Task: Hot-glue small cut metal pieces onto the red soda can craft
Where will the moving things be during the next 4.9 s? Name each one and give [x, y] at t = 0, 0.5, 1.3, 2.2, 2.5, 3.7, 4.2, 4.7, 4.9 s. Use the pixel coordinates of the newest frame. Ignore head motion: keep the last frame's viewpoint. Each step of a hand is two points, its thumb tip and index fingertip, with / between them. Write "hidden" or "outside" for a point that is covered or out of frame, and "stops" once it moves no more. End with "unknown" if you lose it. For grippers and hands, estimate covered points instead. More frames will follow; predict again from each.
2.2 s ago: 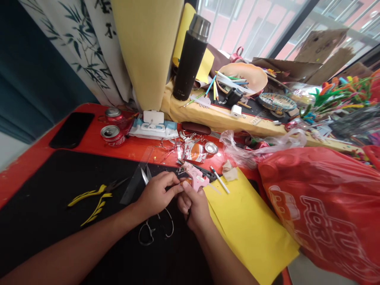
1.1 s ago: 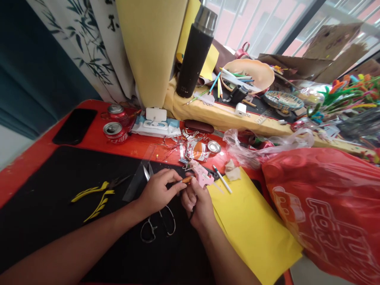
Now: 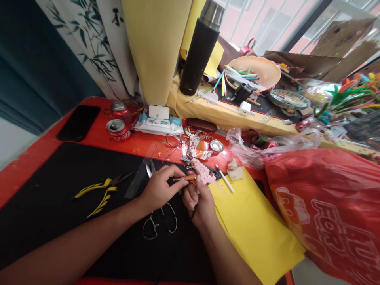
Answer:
small rolled orange metal piece: [186, 178] [185, 177] [185, 175] [147, 135] [148, 135] [160, 149] [162, 148] [164, 151] [167, 154]
pink hot glue gun: [202, 172] [202, 172] [202, 171] [194, 176] [191, 174] [173, 170] [166, 174] [163, 179] [165, 179]
left hand: [183, 180]/[184, 179] [184, 178]/[183, 176] [183, 177]/[182, 175] [149, 138]/[146, 137] [149, 139]/[147, 139] [161, 149]/[158, 149] [163, 150]/[160, 151] [165, 153]/[162, 154] [167, 156]/[165, 156]
right hand: [197, 175]/[188, 176] [197, 175]/[187, 176] [199, 173]/[196, 195] [185, 177]/[178, 174] [176, 177]/[179, 161] [166, 179]/[174, 176] [162, 185]/[171, 180] [163, 190]/[169, 177] [167, 188]/[171, 177]

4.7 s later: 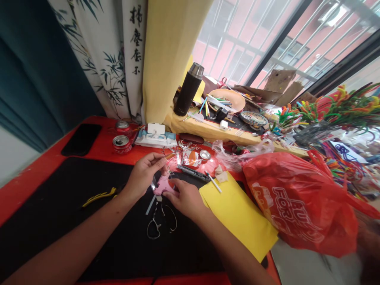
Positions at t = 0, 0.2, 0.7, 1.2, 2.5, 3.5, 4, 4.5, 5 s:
small rolled orange metal piece: [167, 158] [170, 160] [173, 165] [175, 167] [184, 176] [207, 184] [212, 188] [211, 188] [206, 188]
pink hot glue gun: [163, 184] [165, 183] [166, 185] [164, 185] [176, 185] stops
shortened red soda can with open top: [122, 145] [122, 145] [122, 145] [122, 145] [126, 146] [170, 160] [195, 180] [194, 183] [195, 185]
left hand: [169, 159]/[165, 161] [171, 161]/[167, 162] [176, 166]/[172, 168] [178, 168]/[173, 170] [143, 146]/[139, 138] [177, 168]/[178, 148] [197, 190]/[205, 172] [197, 194]/[203, 172] [198, 201]/[206, 177]
right hand: [164, 193]/[167, 183] [168, 191]/[170, 182] [173, 187]/[173, 181] [170, 187]/[169, 185] [189, 173]/[186, 175] [210, 182]/[204, 183] [217, 187]/[209, 187] [217, 187]/[208, 187] [210, 186]/[203, 188]

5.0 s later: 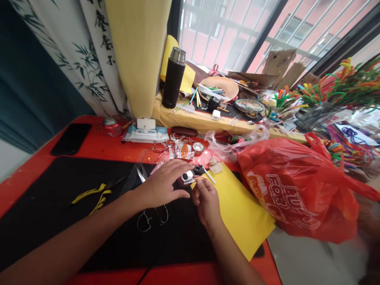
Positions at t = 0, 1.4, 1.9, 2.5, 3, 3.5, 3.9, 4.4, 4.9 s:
small rolled orange metal piece: [195, 180] [171, 166] [169, 165] [164, 164] [164, 163] [164, 163] [164, 162] [167, 164] [167, 165]
shortened red soda can with open top: [186, 177] [184, 177] [185, 174] [183, 168] stops
left hand: [188, 193]/[195, 169] [168, 168]/[168, 165] [167, 167]/[166, 166] [168, 164]/[164, 162] [170, 162]/[166, 160] [169, 160]/[166, 158] [170, 160]/[166, 158] [170, 163]/[169, 161] [171, 165]/[169, 162]
right hand: [198, 178]/[193, 180] [182, 183]/[194, 165] [185, 176]/[189, 166] [189, 167]/[186, 162] [193, 166]/[184, 170] [188, 170]/[185, 168] [184, 172]/[184, 164] stops

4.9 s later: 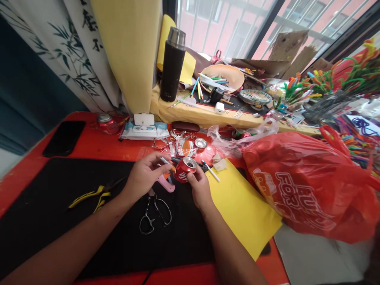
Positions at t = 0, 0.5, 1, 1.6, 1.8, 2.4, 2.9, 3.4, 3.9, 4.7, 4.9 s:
small rolled orange metal piece: [169, 165] [169, 165] [168, 164] [167, 164] [167, 163] [167, 163] [167, 164] [167, 163] [167, 162] [153, 151] [147, 147]
left hand: [173, 165]/[170, 161] [175, 166]/[170, 163] [175, 165]/[169, 164] [175, 165]/[169, 162] [173, 165]/[168, 161] [173, 165]/[168, 161] [174, 165]/[169, 161] [174, 164]/[168, 161] [173, 163]/[167, 160] [160, 150]/[154, 148] [153, 147]/[149, 143]
right hand: [186, 172]/[185, 162] [186, 171]/[185, 162] [187, 171]/[185, 164] [185, 174]/[186, 163] [184, 176]/[187, 162] [182, 176]/[187, 163] [183, 175]/[186, 164] [186, 175]/[186, 165] [190, 174]/[187, 166] [181, 173]/[186, 163] [179, 174]/[185, 161]

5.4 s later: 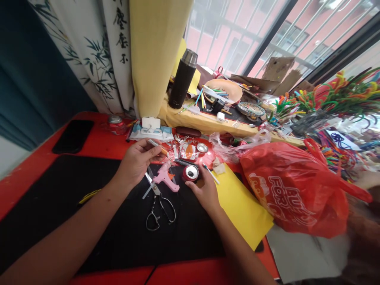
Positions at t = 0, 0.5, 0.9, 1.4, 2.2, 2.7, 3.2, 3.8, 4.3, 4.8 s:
metal scissors: [158, 194] [158, 194] [158, 194] [158, 196] [161, 208] [166, 208] [173, 184] [168, 185] stops
left hand: [165, 147]/[159, 145] [162, 146]/[157, 144] [164, 147]/[158, 145] [164, 147]/[159, 144] [161, 146]/[156, 143] [155, 141]/[152, 139] [152, 141]/[152, 139] [153, 144]/[153, 140] [154, 145]/[153, 142] [154, 147]/[154, 143]
right hand: [188, 179]/[197, 164] [169, 195]/[169, 185] [166, 182]/[162, 179] [150, 218]/[152, 205] [149, 229]/[154, 205] [165, 241]/[162, 209] [161, 205]/[170, 176] [158, 209]/[164, 179] [160, 208]/[164, 181] [160, 207]/[163, 181]

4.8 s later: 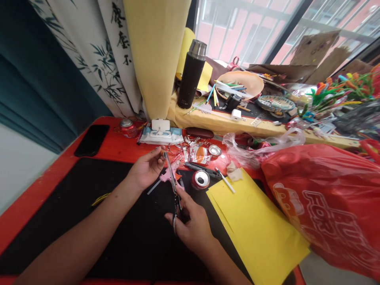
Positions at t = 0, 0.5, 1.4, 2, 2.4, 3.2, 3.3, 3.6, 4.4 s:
small rolled orange metal piece: [163, 152] [163, 153] [162, 157] [161, 159] [166, 154] stops
left hand: [161, 150]/[161, 146] [159, 151]/[161, 147] [160, 154]/[164, 151] [161, 155]/[164, 152] [163, 151]/[166, 153] [171, 158]/[172, 155] [170, 158]/[172, 155] [167, 156]/[170, 153] [164, 154]/[169, 155]

